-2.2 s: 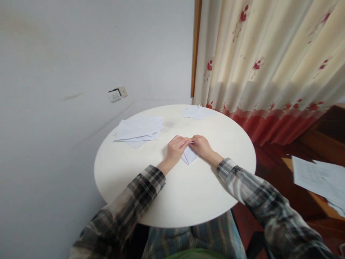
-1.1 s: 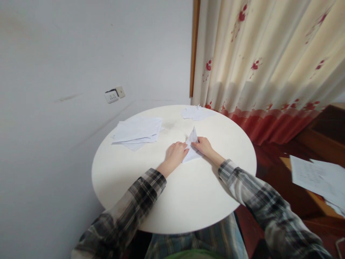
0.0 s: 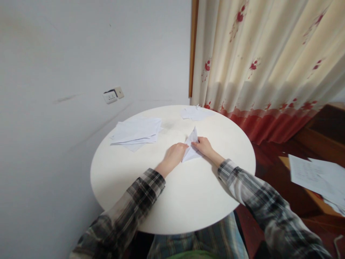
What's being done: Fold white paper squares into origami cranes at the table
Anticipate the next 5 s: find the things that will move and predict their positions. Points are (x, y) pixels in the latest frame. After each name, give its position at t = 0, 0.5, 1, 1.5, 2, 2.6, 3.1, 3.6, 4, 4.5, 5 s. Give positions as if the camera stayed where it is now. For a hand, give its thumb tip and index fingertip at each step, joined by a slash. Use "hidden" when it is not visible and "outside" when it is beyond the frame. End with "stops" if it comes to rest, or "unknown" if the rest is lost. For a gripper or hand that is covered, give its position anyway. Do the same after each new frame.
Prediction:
white folded origami paper: (191, 147) (190, 147) (190, 150) (190, 149) (193, 144) (189, 153) (187, 151) (187, 151) (188, 154) stops
left hand: (185, 150)/(189, 148) (184, 145)/(184, 141) (186, 145)/(185, 144) (186, 145)/(185, 139) (190, 154)/(186, 138) (185, 148)/(187, 144) (181, 147)/(182, 138) (181, 147)/(184, 141) (181, 149)/(190, 147) stops
right hand: (193, 143)/(195, 144) (192, 142)/(193, 142) (192, 143)/(192, 144) (193, 142)/(194, 143) (195, 138)/(197, 141) (189, 146)/(190, 147) (193, 145)/(191, 137) (193, 145)/(190, 140) (193, 145)/(187, 143) (190, 145)/(184, 142) (191, 142)/(185, 138)

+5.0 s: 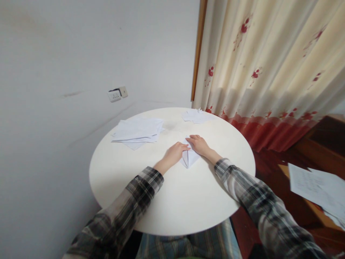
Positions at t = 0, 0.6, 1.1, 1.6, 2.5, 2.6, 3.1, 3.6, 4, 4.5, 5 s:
white folded origami paper: (189, 155) (191, 154) (192, 153) (192, 153) (193, 153) (192, 153) (191, 154) (191, 153) (191, 153) (191, 153) (186, 148)
left hand: (182, 151)/(191, 150) (185, 151)/(190, 149) (193, 156)/(191, 147) (195, 164)/(191, 147) (195, 161)/(193, 148) (194, 155)/(192, 147) (190, 152)/(187, 144) (189, 152)/(187, 143) (189, 153)/(188, 145) (189, 152)/(189, 145) (184, 149)/(180, 141)

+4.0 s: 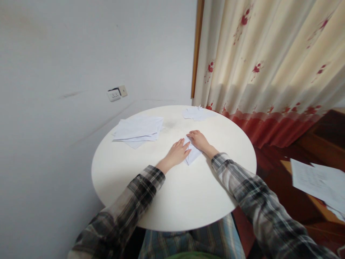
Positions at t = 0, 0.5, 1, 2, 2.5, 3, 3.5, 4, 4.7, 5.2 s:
white folded origami paper: (192, 151) (192, 151) (186, 146) (186, 144) (185, 135) (183, 140) (185, 146) (185, 149) stops
left hand: (190, 150)/(189, 143) (190, 150)/(189, 143) (184, 146)/(180, 139) (188, 148)/(186, 144) (182, 142)/(183, 141) (180, 138)/(181, 137) (180, 142)/(178, 136) (178, 146)/(182, 138) (185, 166)/(187, 144) (187, 161)/(187, 145)
right hand: (191, 137)/(187, 135) (192, 137)/(189, 133) (196, 136)/(192, 133) (195, 137)/(195, 136) (195, 136)/(196, 135) (192, 136)/(193, 133) (191, 142)/(192, 136) (192, 145)/(189, 140) (190, 145)/(184, 143) (190, 145)/(184, 142)

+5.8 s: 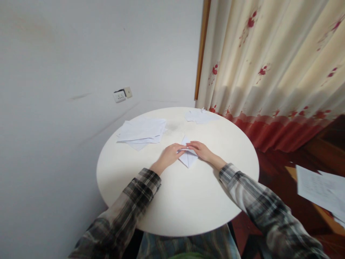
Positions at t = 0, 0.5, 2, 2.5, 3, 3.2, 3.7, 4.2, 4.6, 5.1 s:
white folded origami paper: (188, 154) (187, 154) (187, 149) (185, 145) (184, 143) (182, 144) (183, 144) (186, 148) stops
left hand: (184, 151)/(188, 149) (182, 152)/(186, 149) (182, 144)/(183, 143) (188, 154)/(191, 149) (186, 150)/(187, 143) (183, 146)/(181, 140) (184, 147)/(184, 141) (183, 149)/(187, 142) (187, 151)/(190, 146) (188, 152)/(190, 149)
right hand: (189, 148)/(185, 146) (189, 147)/(185, 147) (191, 144)/(189, 148) (192, 145)/(191, 143) (195, 144)/(192, 141) (196, 147)/(189, 144) (195, 146)/(187, 146) (197, 147)/(190, 147) (193, 148)/(189, 146) (192, 148)/(188, 148)

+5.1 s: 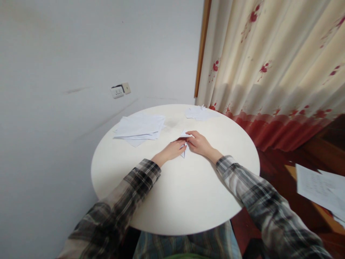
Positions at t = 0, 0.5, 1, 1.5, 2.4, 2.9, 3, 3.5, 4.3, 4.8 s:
left hand: (185, 146)/(188, 144) (184, 145)/(186, 138) (184, 145)/(186, 139) (187, 143)/(187, 141) (185, 142)/(184, 143) (184, 143)/(184, 141) (184, 143)/(184, 141) (184, 143)/(184, 141) (184, 140)/(185, 137) (184, 141)/(185, 132)
right hand: (189, 143)/(186, 142) (190, 141)/(184, 134) (186, 146)/(185, 130) (185, 146)/(184, 135) (184, 148)/(183, 135) (184, 148)/(183, 135) (184, 148)/(183, 136) (186, 145)/(183, 138) (187, 144)/(185, 140) (188, 143)/(186, 141)

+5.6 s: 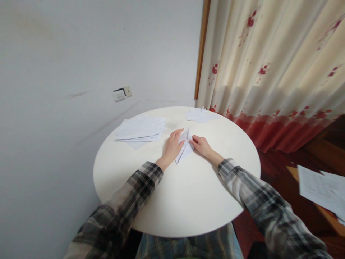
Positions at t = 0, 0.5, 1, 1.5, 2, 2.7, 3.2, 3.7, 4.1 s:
left hand: (184, 141)/(184, 131) (178, 139)/(177, 134) (179, 141)/(179, 135) (180, 140)/(180, 135) (175, 136)/(180, 137) (176, 136)/(180, 141) (179, 136)/(184, 140) (184, 141)/(189, 142) (183, 141)/(187, 144)
right hand: (190, 141)/(193, 145) (194, 138)/(195, 141) stops

